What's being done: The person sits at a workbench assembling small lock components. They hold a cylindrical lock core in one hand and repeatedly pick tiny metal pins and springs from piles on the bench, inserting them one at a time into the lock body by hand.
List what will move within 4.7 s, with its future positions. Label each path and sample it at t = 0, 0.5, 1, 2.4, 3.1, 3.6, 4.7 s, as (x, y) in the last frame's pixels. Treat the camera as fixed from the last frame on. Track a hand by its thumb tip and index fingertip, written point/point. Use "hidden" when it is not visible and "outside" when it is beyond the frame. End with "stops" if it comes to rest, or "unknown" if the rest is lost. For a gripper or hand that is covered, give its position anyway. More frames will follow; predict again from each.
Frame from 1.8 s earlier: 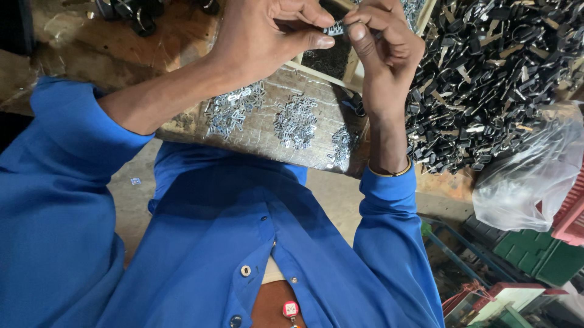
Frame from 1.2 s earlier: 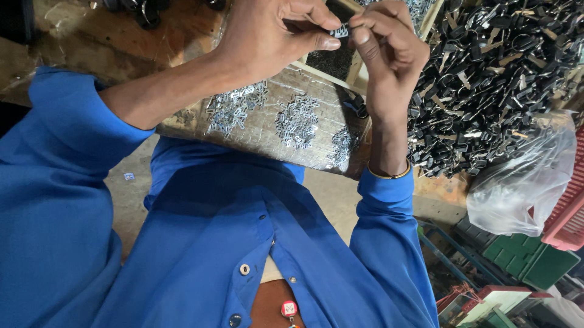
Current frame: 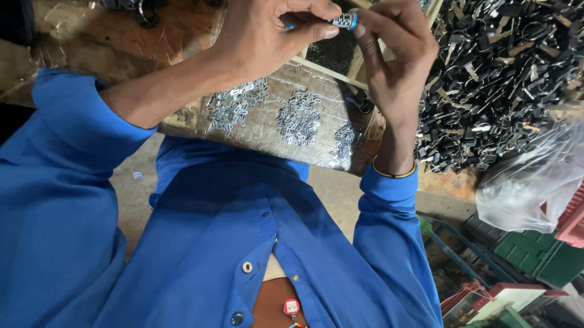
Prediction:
left hand: (327, 32)/(332, 13) (326, 35)/(333, 14) (327, 37)/(329, 20) (326, 33)/(330, 14) (327, 41)/(331, 18) (328, 37)/(328, 18) (327, 33)/(325, 24)

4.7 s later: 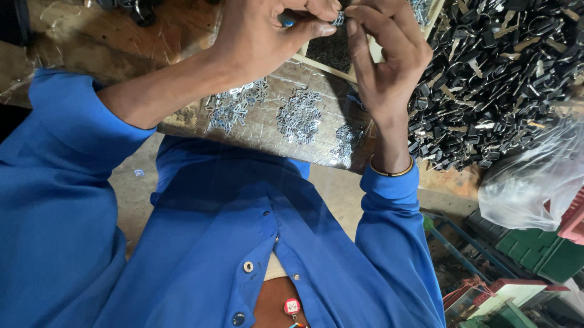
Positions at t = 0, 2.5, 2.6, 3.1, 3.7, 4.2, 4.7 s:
blue-tipped metal lock core: (339, 18) (327, 54) (309, 81) (280, 166) (270, 155) (278, 146) (281, 146)
left hand: (328, 30)/(325, 21) (300, 60)/(292, 55) (286, 87)/(285, 78) (274, 170)/(272, 160) (263, 161)/(263, 150) (270, 154)/(269, 143) (274, 153)/(274, 143)
right hand: (352, 19)/(354, 11) (362, 109)/(370, 103) (365, 108)/(370, 98) (364, 114)/(373, 106) (312, 165)/(314, 163) (294, 156)/(298, 153) (286, 151)/(292, 147)

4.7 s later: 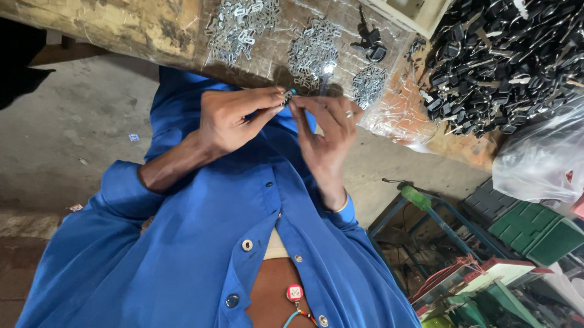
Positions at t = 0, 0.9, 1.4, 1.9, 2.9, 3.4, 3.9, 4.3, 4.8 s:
blue-tipped metal lock core: (287, 97) (284, 95) (279, 92) (284, 95) (278, 94) (281, 91) (277, 86) (249, 73) (281, 89)
left hand: (278, 106)/(279, 94) (277, 106)/(274, 91) (272, 104)/(269, 90) (278, 106)/(274, 91) (271, 105)/(268, 90) (277, 104)/(272, 89) (268, 95)/(265, 84) (243, 85)/(236, 72) (276, 101)/(271, 87)
right hand: (292, 104)/(299, 98) (294, 104)/(301, 101) (292, 110)/(311, 90) (291, 109)/(296, 103) (294, 111)/(299, 109) (293, 102)/(295, 93) (278, 97)/(282, 81) (270, 96)/(274, 89) (293, 97)/(302, 93)

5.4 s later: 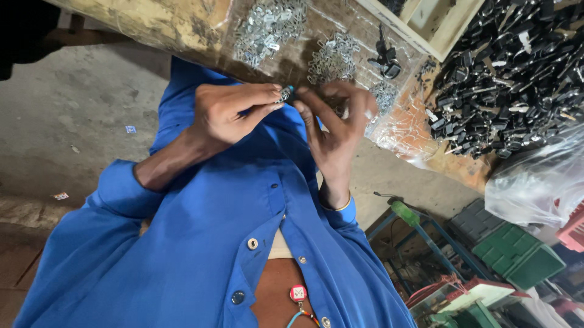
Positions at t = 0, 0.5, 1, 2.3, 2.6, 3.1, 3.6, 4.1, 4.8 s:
blue-tipped metal lock core: (285, 95) (284, 94) (296, 101) (289, 105) (292, 102) (297, 101) (299, 114) (307, 108) (301, 105)
bunch of black-headed keys: (386, 61) (386, 61) (386, 61) (386, 61) (386, 61) (386, 61) (386, 61) (429, 122) (328, 114)
left hand: (277, 102)/(275, 92) (278, 104)/(274, 90) (288, 111)/(287, 97) (281, 113)/(278, 100) (285, 112)/(280, 99) (281, 110)/(288, 100) (297, 120)/(301, 108) (303, 110)/(310, 98) (298, 111)/(300, 99)
right hand: (293, 105)/(302, 89) (298, 115)/(300, 110) (300, 116)/(306, 113) (331, 134)/(338, 139) (307, 121)/(314, 119) (294, 114)/(312, 109) (335, 90)/(350, 80) (451, 126)/(443, 117) (309, 111)/(320, 101)

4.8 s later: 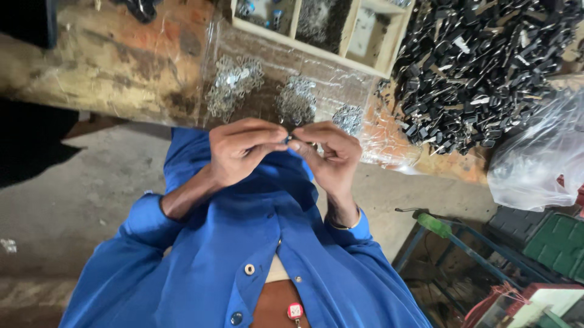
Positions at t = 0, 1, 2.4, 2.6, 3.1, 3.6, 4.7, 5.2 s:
bunch of black-headed keys: hidden (417, 107) (363, 80) (341, 72) stops
left hand: (283, 146)/(281, 135) (276, 65)/(271, 49) (326, 8)/outside (323, 5)/outside (318, 9)/outside (319, 17)/outside (319, 15)/outside (320, 15)/outside
right hand: (292, 144)/(299, 133) (399, 94)/(413, 90) (357, 73)/(364, 61) (336, 40)/(345, 28) (339, 4)/outside (332, 8)/outside (327, 21)/(337, 5) (338, 6)/outside

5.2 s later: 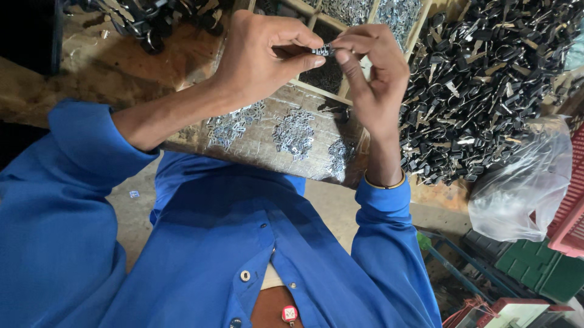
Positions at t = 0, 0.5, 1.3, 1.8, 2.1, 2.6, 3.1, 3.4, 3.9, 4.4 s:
left hand: (321, 60)/(320, 43) (323, 61)/(321, 43) (322, 63)/(322, 49) (321, 64)/(322, 45) (322, 67)/(319, 50) (323, 67)/(320, 52) (323, 67)/(320, 52) (323, 67)/(319, 53) stops
right hand: (338, 52)/(340, 43) (331, 50)/(335, 44) (336, 53)/(342, 43) (342, 51)/(339, 43) (338, 55)/(336, 46) (331, 58)/(333, 49) (338, 56)/(337, 47) (342, 59)/(348, 53) (341, 61)/(335, 49) (338, 60)/(333, 49)

